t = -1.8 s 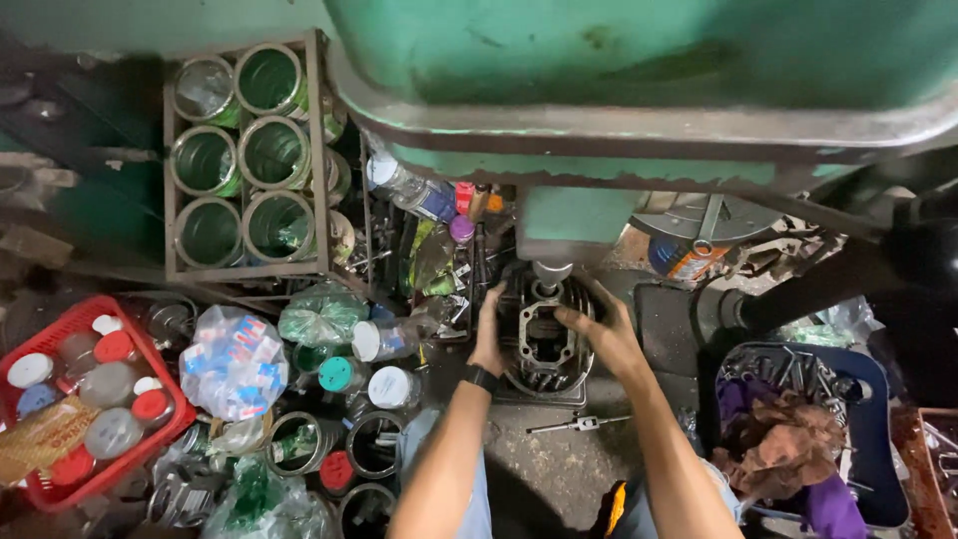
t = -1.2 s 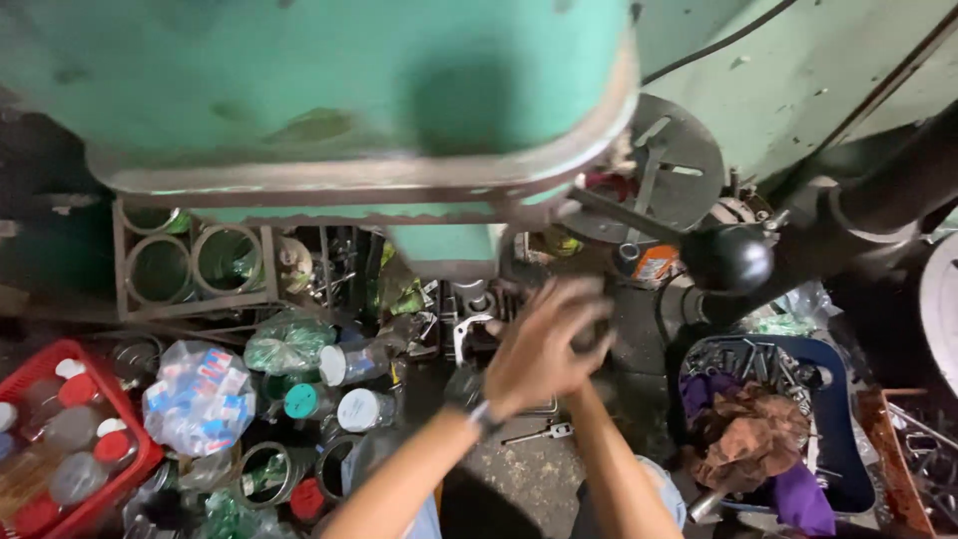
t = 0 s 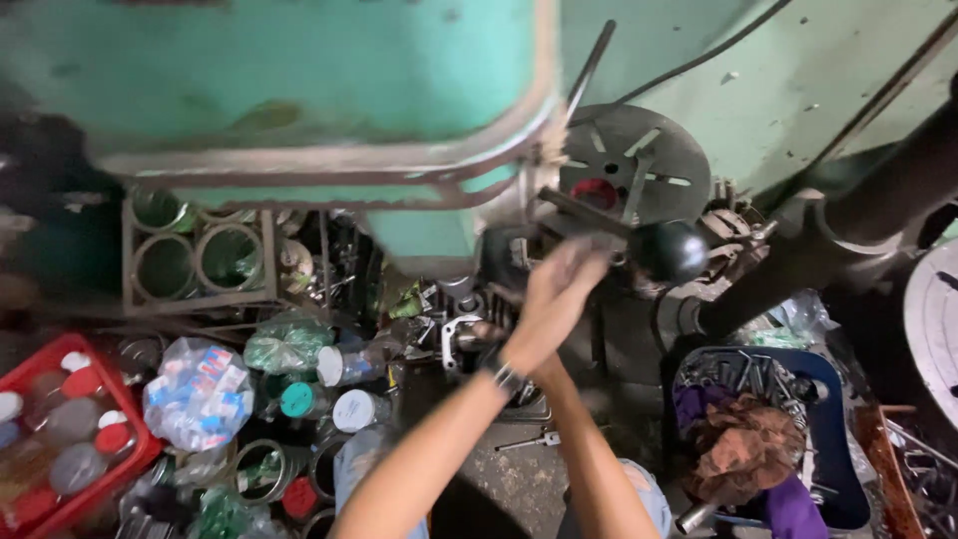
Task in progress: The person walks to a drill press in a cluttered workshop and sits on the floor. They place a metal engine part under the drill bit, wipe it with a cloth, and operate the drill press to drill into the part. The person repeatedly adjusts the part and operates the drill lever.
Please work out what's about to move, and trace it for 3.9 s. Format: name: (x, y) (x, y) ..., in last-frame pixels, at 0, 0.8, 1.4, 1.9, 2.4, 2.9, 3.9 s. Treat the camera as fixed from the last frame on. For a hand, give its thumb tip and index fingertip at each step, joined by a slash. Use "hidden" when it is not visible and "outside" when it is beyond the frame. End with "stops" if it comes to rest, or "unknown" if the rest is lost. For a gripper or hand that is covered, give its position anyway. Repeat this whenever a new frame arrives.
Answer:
finned metal engine cylinder head: (479, 344) (509, 345) (510, 345) (510, 347) (509, 347) stops
left hand: (594, 262)/(607, 241) (466, 291)/(494, 290) (464, 294)/(496, 292) (465, 298)/(494, 294) (466, 298)/(496, 295) (461, 300)/(493, 295) (456, 305)/(487, 298)
right hand: (559, 324)/(550, 295) (520, 324)/(529, 288) (523, 323)/(535, 290) (523, 323)/(532, 290) (521, 324)/(529, 291) stops

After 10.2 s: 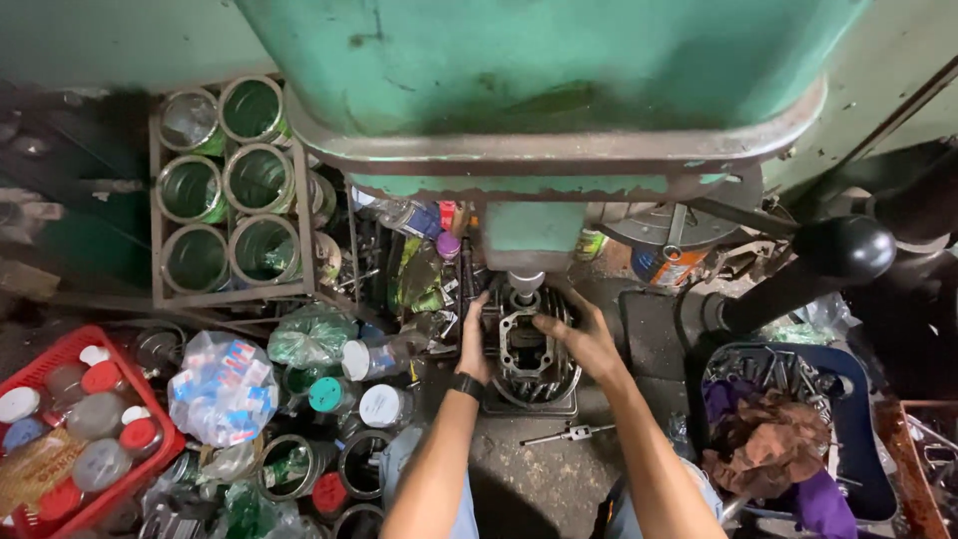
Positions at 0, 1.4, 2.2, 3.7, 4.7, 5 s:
finned metal engine cylinder head: (530, 343) (529, 343) (537, 342) (521, 325) (532, 339) (533, 338)
left hand: (483, 296)/(512, 294) (483, 295)/(511, 291) (525, 351)/(523, 338) (501, 308)/(601, 304) (486, 286)/(507, 281) (488, 290)/(511, 286)

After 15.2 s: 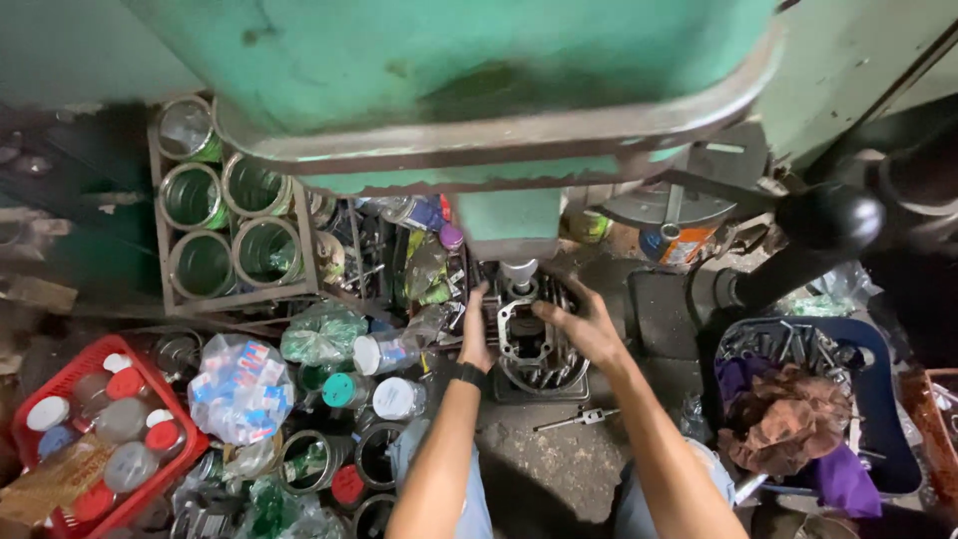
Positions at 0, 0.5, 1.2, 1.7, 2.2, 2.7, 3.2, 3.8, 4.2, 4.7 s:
finned metal engine cylinder head: (530, 332) (534, 335) (575, 345) (525, 334) (542, 324) stops
left hand: (479, 288)/(501, 284) (666, 276)/(667, 245) (639, 191)/(634, 183) (629, 227)/(655, 225) (460, 277)/(477, 266) (497, 273)/(533, 273) (496, 274)/(527, 273) stops
right hand: (538, 305)/(553, 271) (537, 327)/(535, 299) (537, 321)/(532, 297) (531, 326)/(538, 291) (558, 300)/(563, 265) (557, 300)/(561, 266) (557, 298)/(562, 261) (555, 297)/(561, 260) (555, 297)/(562, 262) (556, 306)/(571, 251)

